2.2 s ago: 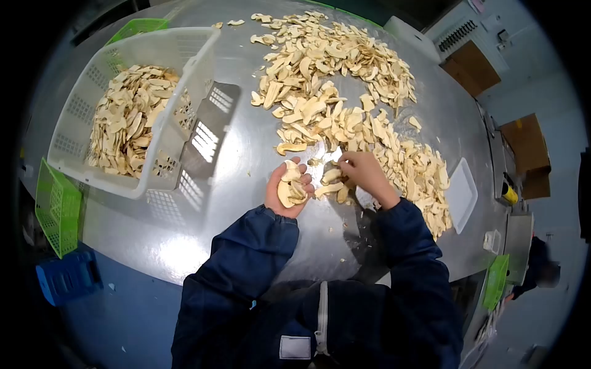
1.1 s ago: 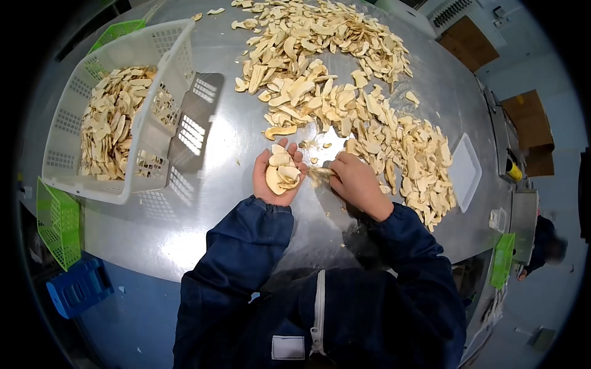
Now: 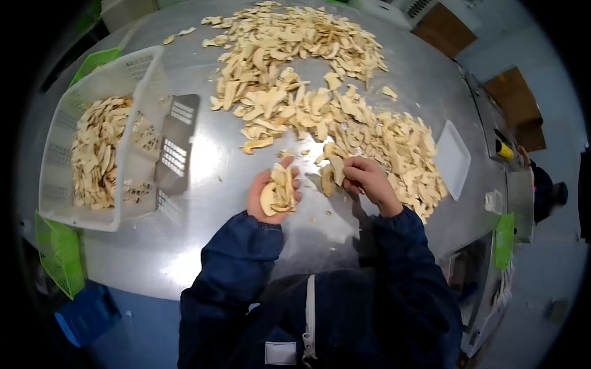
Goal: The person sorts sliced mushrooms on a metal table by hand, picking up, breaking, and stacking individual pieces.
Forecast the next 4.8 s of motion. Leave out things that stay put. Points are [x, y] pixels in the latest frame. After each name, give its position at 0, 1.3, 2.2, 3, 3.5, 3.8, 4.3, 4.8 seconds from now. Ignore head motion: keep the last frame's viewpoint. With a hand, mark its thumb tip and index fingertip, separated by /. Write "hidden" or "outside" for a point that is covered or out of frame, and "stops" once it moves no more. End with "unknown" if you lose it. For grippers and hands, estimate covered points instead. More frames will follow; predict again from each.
small stack of mushroom slices: hidden [312, 198] [310, 198] [310, 202] [375, 204] [378, 210] [379, 224] [369, 237]
pale mushroom slice: hidden hidden hidden hidden [397, 191] [387, 199] [388, 222] [385, 231]
left hand: [267, 170]/[290, 157] [319, 196]/[317, 182] [313, 193]/[313, 191] [314, 198]/[312, 198] [381, 205]/[383, 197] [383, 210]/[382, 208] [379, 228]/[375, 227] [375, 238]/[374, 238]
right hand: [350, 172]/[347, 175] [333, 195]/[330, 185] [349, 180]/[339, 182] [396, 177]/[397, 175] [403, 197]/[400, 183] [388, 210]/[388, 209] [391, 221]/[388, 225] [393, 226]/[389, 234]

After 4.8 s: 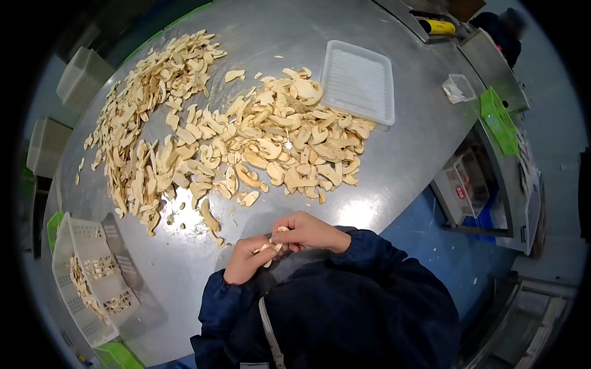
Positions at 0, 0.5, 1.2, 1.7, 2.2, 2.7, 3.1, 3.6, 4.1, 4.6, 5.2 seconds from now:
small stack of mushroom slices: [267, 253] [277, 255] [282, 227] [278, 236] [269, 229] [251, 236] [250, 236] [250, 232] [246, 234] stops
narrow mushroom slice: hidden hidden [307, 200] [279, 234] hidden hidden hidden hidden hidden hidden hidden
curved mushroom slice: hidden hidden hidden hidden [307, 169] [260, 213] [259, 209] [251, 221] [245, 223] hidden hidden
left hand: [272, 251]/[277, 248] [271, 238]/[283, 238] [290, 214]/[296, 211] [283, 226]/[285, 224] [260, 213]/[275, 202] [255, 217]/[256, 202] [255, 217]/[254, 198] [242, 216]/[246, 196] [229, 217]/[250, 196] [224, 214]/[239, 197] [231, 214]/[241, 202]
right hand: [274, 235]/[279, 243] [342, 167]/[348, 165] [311, 209]/[304, 182] [319, 186]/[315, 183] [317, 184]/[319, 197] [277, 217]/[281, 226] [276, 215]/[276, 223] [284, 223]/[284, 227] [309, 174]/[310, 169] [287, 174]/[288, 173] [294, 118]/[302, 108]

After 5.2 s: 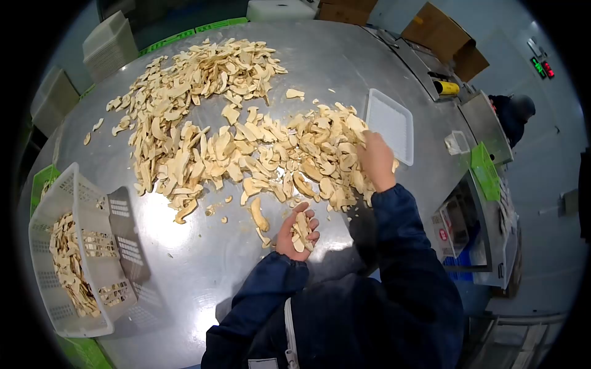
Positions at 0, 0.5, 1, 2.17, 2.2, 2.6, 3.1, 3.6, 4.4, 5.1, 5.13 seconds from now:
rounded mushroom slice: hidden hidden hidden hidden hidden hidden [314, 215] [295, 215] [290, 215] [300, 215] [301, 215]
left hand: [292, 213]/[304, 204] [293, 214]/[304, 203] [293, 214]/[303, 203] [293, 214]/[305, 203] [293, 214]/[305, 204] [290, 213]/[302, 201] [301, 215]/[304, 202] [288, 217]/[282, 201] [285, 218]/[281, 204] [295, 217]/[290, 202] [295, 217]/[290, 202]
right hand: [358, 144]/[364, 138] [340, 174]/[341, 168] [343, 161]/[342, 160] [360, 150]/[365, 148] [364, 147]/[369, 145] [336, 150]/[337, 151] [325, 210]/[320, 210] [310, 221]/[310, 223] [326, 194]/[319, 202] [311, 217]/[312, 221] [311, 218]/[312, 222]

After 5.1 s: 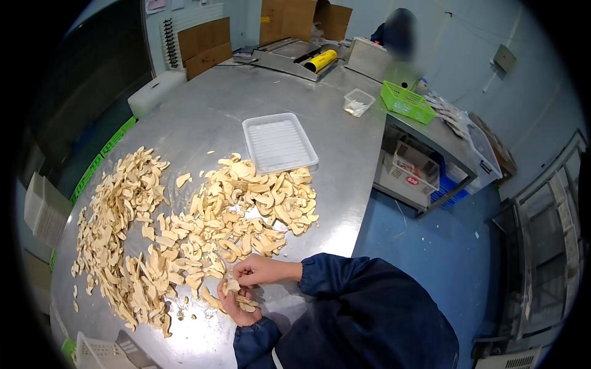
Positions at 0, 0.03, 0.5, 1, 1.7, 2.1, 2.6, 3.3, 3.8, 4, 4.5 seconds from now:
small stack of mushroom slices: [243, 300] [243, 300] [243, 299] [244, 300] [243, 298] [240, 297] [241, 296] [237, 299] [243, 311] [239, 313] [237, 306]
left hand: [228, 290]/[222, 278] [228, 290]/[222, 278] [228, 291]/[222, 280] [228, 290]/[221, 279] [228, 287]/[222, 277] [225, 288]/[218, 276] [227, 285]/[219, 274] [224, 293]/[216, 281] [228, 304]/[225, 296] [222, 304]/[222, 299] [219, 292]/[225, 292]
right hand: [240, 282]/[244, 284] [240, 283]/[244, 285] [242, 252]/[242, 256] [240, 280]/[243, 283] [240, 278]/[243, 282] [241, 270]/[242, 276] [244, 278]/[246, 280] [245, 261]/[234, 263] [261, 285]/[253, 283] [265, 233]/[260, 228] [219, 244]/[220, 236]

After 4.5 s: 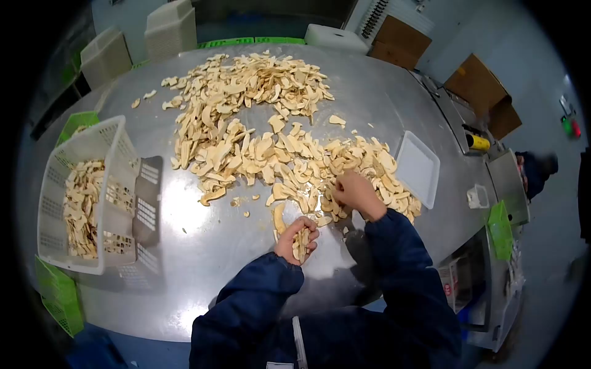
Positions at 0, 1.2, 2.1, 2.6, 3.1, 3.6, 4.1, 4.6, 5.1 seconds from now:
small stack of mushroom slices: [301, 244] [304, 240] [308, 248] [313, 252] [311, 253] [312, 254] [311, 248] stops
left hand: [301, 220]/[306, 225] [305, 220]/[310, 221] [316, 230]/[324, 228] [323, 237]/[332, 236] [322, 238]/[331, 235] [324, 237]/[333, 235] [317, 223]/[330, 217] stops
right hand: [333, 190]/[338, 185] [352, 180]/[356, 178] [335, 194]/[333, 183] [348, 211]/[342, 202] [323, 209]/[327, 207] [305, 208]/[303, 197] [369, 159]/[370, 154] [376, 171]/[372, 166] [350, 160]/[355, 162]

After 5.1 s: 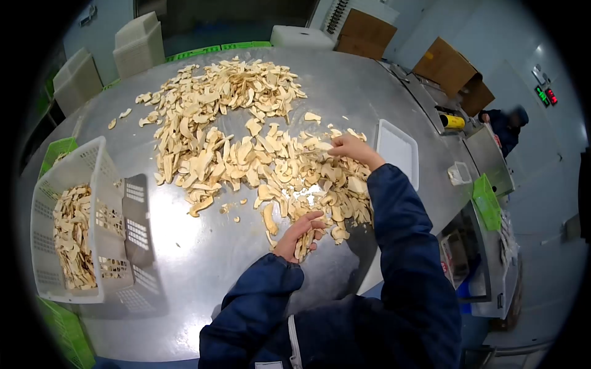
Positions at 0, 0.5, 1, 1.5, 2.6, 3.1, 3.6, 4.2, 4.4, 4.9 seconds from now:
broad flat mushroom slice: hidden [330, 175] [321, 209] [324, 232] [314, 270] stops
oblong mushroom slice: hidden hidden hidden hidden hidden [319, 183] [311, 215] [316, 219] [315, 218] [320, 221]
left hand: [308, 221]/[320, 213] [309, 222]/[320, 213] [308, 221]/[310, 207] [321, 235]/[323, 226] [298, 219]/[310, 215] [291, 218]/[298, 209] [312, 225]/[311, 214] [317, 229]/[314, 224] [314, 228]/[313, 223] [318, 231]/[316, 230]
right hand: [330, 153]/[335, 154] [332, 176]/[335, 172] [331, 208]/[326, 211] [337, 226]/[337, 227] [354, 187]/[352, 191] [329, 194]/[330, 189] [322, 219]/[323, 223] [324, 222]/[323, 225] [329, 217]/[326, 220] [326, 230]/[334, 232]

